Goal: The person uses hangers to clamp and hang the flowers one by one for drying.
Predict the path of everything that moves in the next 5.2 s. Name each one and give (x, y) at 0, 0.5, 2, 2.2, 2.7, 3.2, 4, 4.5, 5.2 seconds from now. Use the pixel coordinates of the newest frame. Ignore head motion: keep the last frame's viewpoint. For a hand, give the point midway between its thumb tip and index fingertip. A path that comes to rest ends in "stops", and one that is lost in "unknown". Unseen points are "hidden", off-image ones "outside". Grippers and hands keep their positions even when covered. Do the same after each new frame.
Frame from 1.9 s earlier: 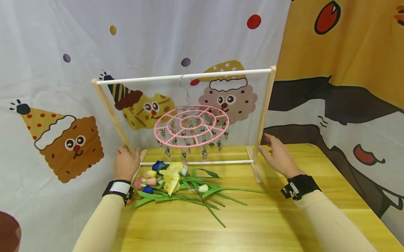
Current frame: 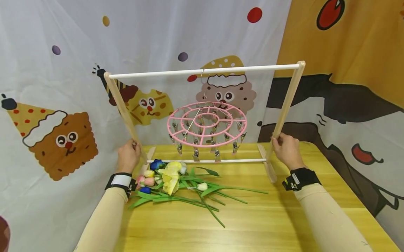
wooden rack with white rails: (205, 71) (210, 71) (219, 74) stops
pink round clip hanger: (207, 122) (214, 122) (220, 128) stops
left hand: (138, 145) (141, 147) (144, 151) (144, 151) (144, 152) (143, 153) (143, 155) stops
right hand: (276, 138) (280, 138) (289, 143) (290, 143) (291, 144) (292, 145) (294, 147) (294, 147) (296, 150)

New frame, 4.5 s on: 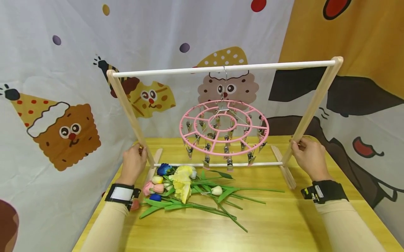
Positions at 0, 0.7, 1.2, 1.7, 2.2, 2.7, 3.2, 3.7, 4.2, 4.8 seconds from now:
white tulip: (237, 190) (237, 190) (237, 190) (237, 190) (237, 190) (238, 189) (238, 190) (242, 186) stops
left hand: (145, 148) (147, 149) (155, 156) (181, 168) (200, 178) (216, 184) (226, 188) (233, 186) (239, 184) (236, 183)
right hand: (296, 141) (297, 144) (294, 154) (276, 171) (258, 184) (251, 190) (252, 191) (255, 185) (254, 182) (252, 183)

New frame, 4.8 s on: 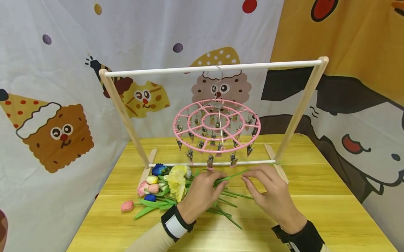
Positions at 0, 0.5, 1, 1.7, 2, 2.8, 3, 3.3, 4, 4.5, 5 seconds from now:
white tulip: (233, 176) (234, 174) (237, 174) (225, 173) (217, 173) (212, 169) (212, 169) (212, 168) (213, 168) stops
left hand: (231, 182) (233, 182) (235, 184) (230, 181) (223, 180) (219, 175) (219, 174) (220, 173) (222, 173) stops
right hand: (246, 180) (252, 174) (248, 171) (235, 168) (230, 165) (219, 162) (222, 161) (224, 163) stops

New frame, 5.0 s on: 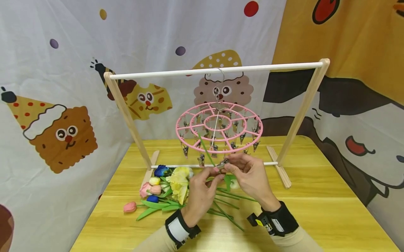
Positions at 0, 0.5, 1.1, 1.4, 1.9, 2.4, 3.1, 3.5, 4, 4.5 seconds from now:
white tulip: (218, 169) (218, 169) (222, 168) (226, 169) (233, 169) (241, 167) (248, 163) (249, 161) (244, 159) (242, 157)
pink tulip: (175, 206) (175, 206) (175, 206) (175, 206) (175, 206) (175, 206) (175, 206) (172, 204) (172, 194) (170, 189)
left hand: (226, 176) (225, 176) (224, 181) (222, 183) (217, 187) (212, 199) (200, 210) (199, 206) (198, 200) (203, 190)
right hand: (228, 164) (228, 165) (232, 164) (235, 164) (242, 162) (249, 159) (255, 154) (258, 151) (257, 155) (259, 167)

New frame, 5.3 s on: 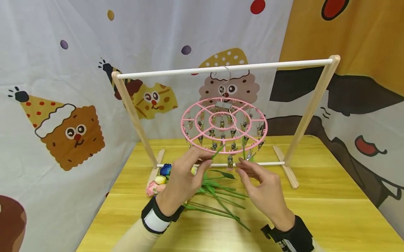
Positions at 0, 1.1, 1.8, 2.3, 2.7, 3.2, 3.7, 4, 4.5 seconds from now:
pink tulip: (199, 171) (224, 173) (222, 168) (222, 165) (223, 165) (226, 165) (226, 166) (228, 167) (225, 166)
left hand: (215, 160) (217, 153) (213, 151) (209, 152) (211, 154) stops
right hand: (241, 168) (237, 163) (233, 162) (238, 157) (240, 157) (239, 157) (238, 158) stops

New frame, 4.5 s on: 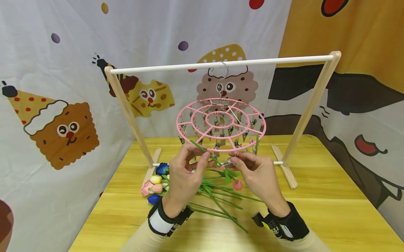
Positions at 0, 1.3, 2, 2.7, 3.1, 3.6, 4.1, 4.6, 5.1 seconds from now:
pink tulip: (221, 165) (232, 168) (240, 165) (243, 160) (242, 161) (234, 160) stops
pink rose: (147, 188) (147, 188) (147, 188) (147, 188) (147, 188) (147, 188) (145, 187) (141, 170) (148, 183)
left hand: (209, 153) (204, 172) (209, 193) (203, 206) (200, 207) (200, 206) (200, 199) (196, 188) (197, 176)
right hand: (233, 158) (241, 161) (250, 158) (255, 154) (257, 154) (254, 166) (238, 175) (236, 169) (240, 168)

